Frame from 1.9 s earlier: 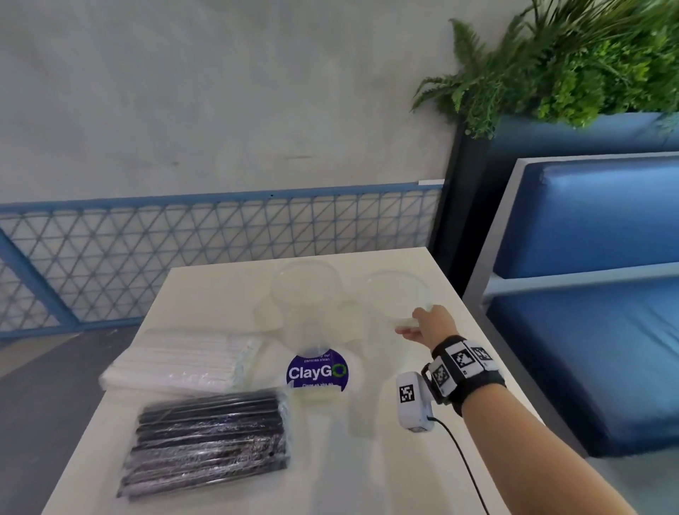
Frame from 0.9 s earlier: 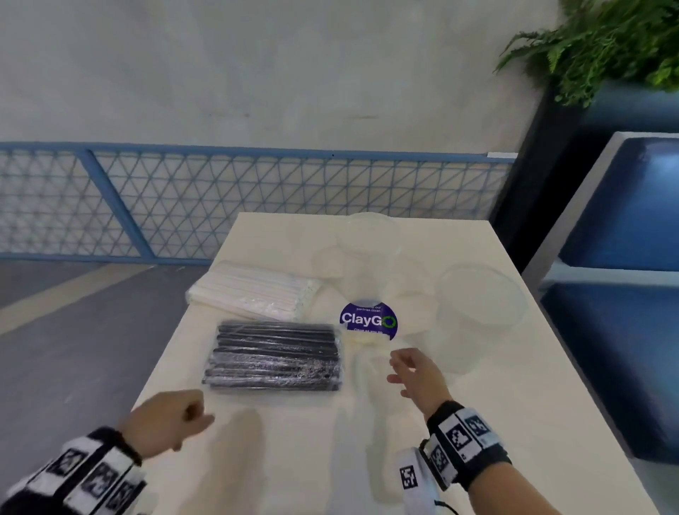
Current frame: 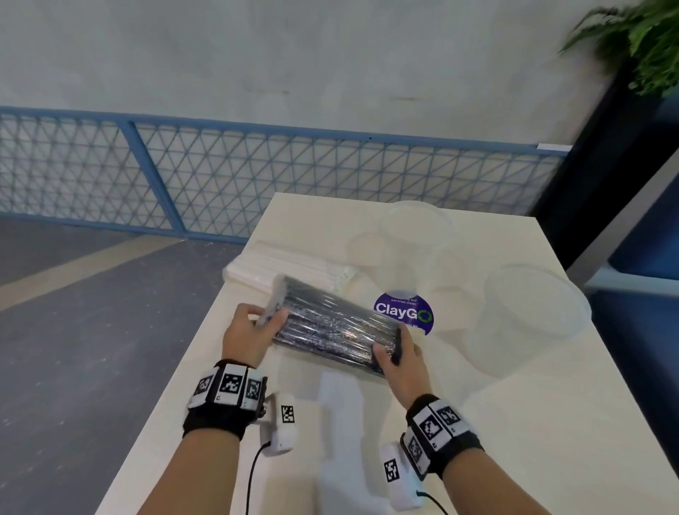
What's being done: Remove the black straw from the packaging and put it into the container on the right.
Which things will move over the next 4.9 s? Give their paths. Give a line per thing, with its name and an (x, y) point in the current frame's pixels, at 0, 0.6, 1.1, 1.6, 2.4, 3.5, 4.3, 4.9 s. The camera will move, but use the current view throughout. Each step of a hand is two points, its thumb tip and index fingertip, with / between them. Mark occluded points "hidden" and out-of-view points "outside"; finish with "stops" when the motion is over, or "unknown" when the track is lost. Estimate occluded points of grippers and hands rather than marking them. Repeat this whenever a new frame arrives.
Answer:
clear bag for black straws: (333, 325) (395, 311) (422, 357) (419, 344) (442, 341) (428, 321) (428, 325) (435, 322)
left hand: (285, 310)/(265, 314) (385, 336)/(352, 273) (413, 354)/(414, 322) (426, 337)/(407, 301) (443, 353)/(424, 302) (436, 354)/(417, 294) (433, 345)/(412, 298) (460, 327)/(443, 280)
right hand: (374, 344)/(399, 319) (393, 351)/(413, 306) (449, 366)/(446, 336) (478, 314)/(476, 319) (515, 261)/(504, 256) (441, 308)/(434, 298) (505, 220)/(508, 215) (456, 258)/(470, 250)

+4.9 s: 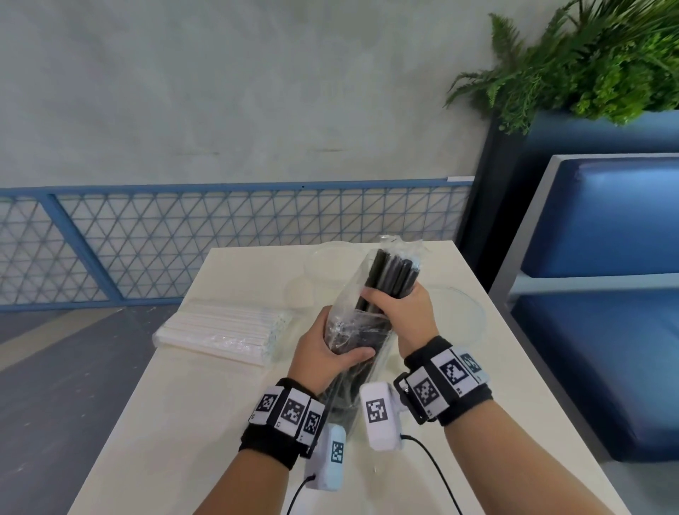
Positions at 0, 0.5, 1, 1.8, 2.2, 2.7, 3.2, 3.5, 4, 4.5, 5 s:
clear bag for black straws: (350, 353) (354, 357) (357, 356) (358, 350) (364, 347) (365, 350) (357, 347) (355, 353) (355, 358) (359, 360) (357, 354)
bundle of wrapped black straws: (384, 292) (414, 277) (457, 268) (483, 288) (460, 308) stops
bundle of wrapped black straws: hidden hidden hidden hidden hidden hidden hidden hidden hidden (394, 326) (408, 309)
left hand: (374, 353)/(354, 312) (374, 355)/(356, 315) (371, 353)/(353, 317) (362, 338)/(339, 309) (365, 335)/(342, 307) (375, 358)/(348, 311) (368, 351)/(352, 320) (367, 355)/(351, 325) (370, 363)/(353, 323) (369, 362)/(352, 322) (371, 357)/(357, 321)
right hand: (360, 290)/(372, 281) (373, 294)/(376, 280) (418, 252)/(425, 253) (435, 268)/(458, 257) (434, 267)/(449, 255) (399, 302)/(399, 300) (385, 333)/(389, 292) (364, 342)/(376, 300) (357, 346)/(372, 328) (376, 312)/(390, 301) (375, 318)/(387, 304)

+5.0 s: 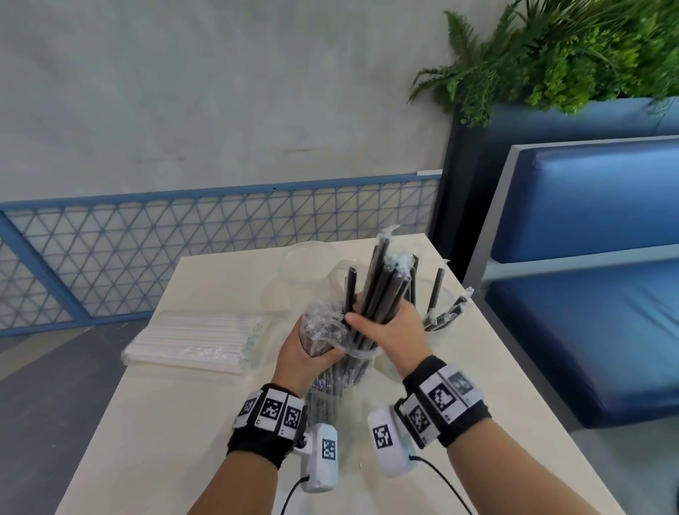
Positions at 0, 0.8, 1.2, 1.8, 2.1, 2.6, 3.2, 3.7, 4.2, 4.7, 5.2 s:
bundle of wrapped black straws: (379, 303) (475, 230) (435, 271) (415, 290) (415, 290) (415, 290) (415, 290) hidden hidden hidden hidden
bundle of wrapped black straws: hidden hidden hidden hidden hidden hidden (346, 345) (388, 295) (407, 286) (479, 252) (438, 267)
left hand: (348, 353)/(331, 319) (336, 343)/(318, 316) (336, 345)/(316, 316) (336, 347)/(315, 318) (334, 348)/(315, 318) (337, 350)/(319, 321) (340, 365)/(330, 330) (340, 360)/(329, 336) (348, 358)/(333, 328) (337, 346)/(321, 328) (336, 344)/(320, 328)
right hand: (348, 315)/(360, 300) (442, 218)/(454, 213) (410, 260)/(441, 243) (400, 299)/(438, 256) (428, 287)/(420, 287) (345, 315)/(349, 295) (319, 343)/(332, 324) (377, 261)/(386, 253) (388, 266)/(395, 260) (487, 208)/(498, 208) (422, 242)/(432, 239)

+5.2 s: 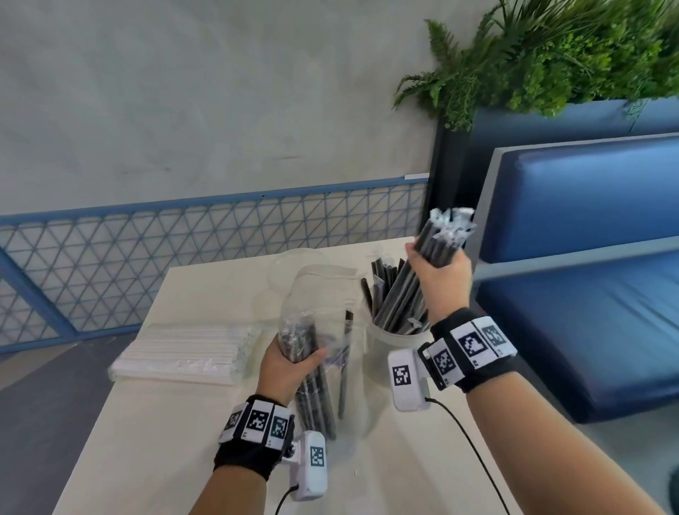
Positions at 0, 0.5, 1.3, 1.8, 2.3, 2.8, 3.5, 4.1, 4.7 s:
clear bag for black straws: (320, 356) (327, 353) (322, 360) (324, 386) (333, 398) (336, 385) (336, 366) (345, 361) (329, 350)
bundle of wrapped black straws: (424, 271) (393, 290) (405, 294) (405, 294) (405, 294) hidden hidden hidden hidden
bundle of wrapped black straws: hidden hidden hidden (327, 388) (334, 393) (342, 376) (349, 346) (374, 310) (443, 246)
left hand: (326, 351)/(311, 335) (340, 355)/(320, 339) (332, 363)/(321, 341) (343, 402)/(336, 353) (348, 421)/(358, 371) (317, 336)/(340, 351) (350, 386)/(346, 350) (353, 399)/(352, 373) (332, 383)/(329, 375)
right hand: (408, 246)/(418, 244) (382, 258)/(379, 240) (352, 330)/(346, 316) (312, 376)/(315, 336) (319, 394)/(311, 361) (334, 340)/(334, 325) (344, 299)/(347, 287) (362, 280)/(364, 270) (410, 229)/(421, 224)

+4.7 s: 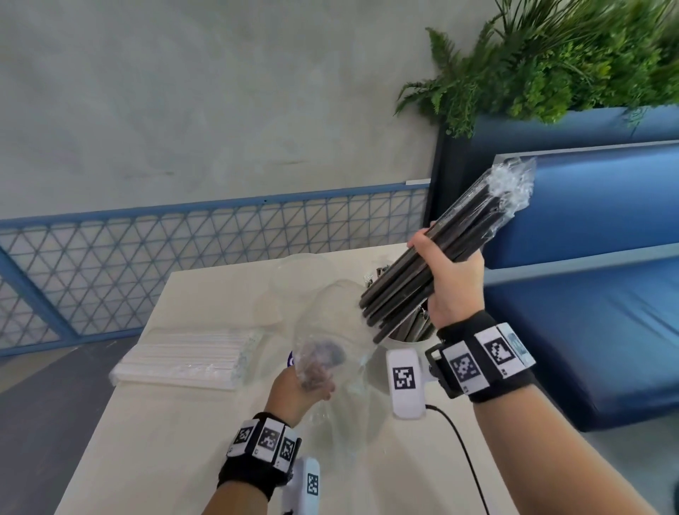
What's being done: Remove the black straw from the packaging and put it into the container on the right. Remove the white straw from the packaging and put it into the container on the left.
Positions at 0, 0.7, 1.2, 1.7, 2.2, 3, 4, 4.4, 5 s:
clear bag for black straws: (331, 356) (320, 345) (318, 346) (312, 349) (335, 403) (338, 443) (350, 461) (366, 457) (366, 457)
bundle of wrapped black straws: (446, 253) (403, 291) (396, 291) (405, 300) stops
left hand: (333, 389)/(330, 381) (330, 365)/(323, 359) (334, 369)/(326, 364) (329, 364)/(325, 358) (299, 372)/(233, 366) (264, 405)/(263, 417) (320, 514)/(305, 415) (346, 453)/(313, 349) (414, 342)/(392, 282)
right hand: (413, 236)/(423, 230) (375, 307)/(392, 293) (388, 268)/(383, 261) (383, 305)/(395, 279) (382, 399)/(382, 390) (388, 419)/(396, 384) (400, 504)/(394, 419) (408, 401)/(430, 367) (396, 343)/(408, 277)

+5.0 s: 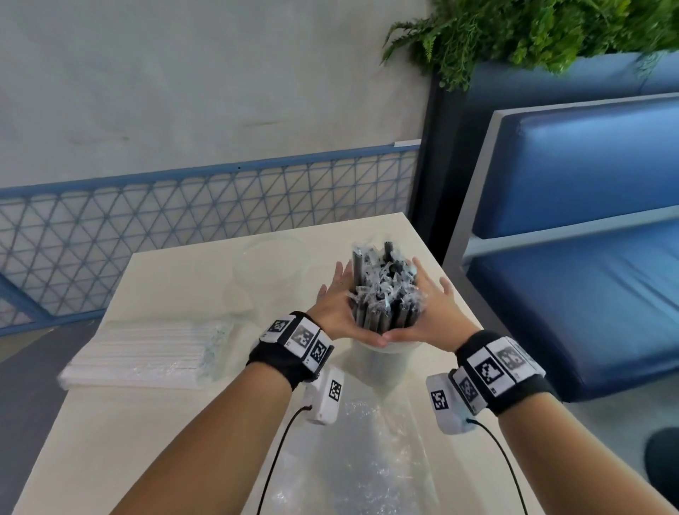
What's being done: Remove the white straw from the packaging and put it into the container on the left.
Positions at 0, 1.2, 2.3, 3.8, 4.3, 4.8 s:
clear plastic container: (272, 278) (272, 278) (272, 278) hidden (294, 344) (294, 344)
pack of white straws: (146, 354) (146, 354) (146, 354) (146, 354) (146, 354) (125, 355)
left hand: (396, 344)/(373, 268) (384, 323)/(350, 241) unknown
right hand: (377, 341)/(392, 263) (380, 312)/(418, 245) unknown

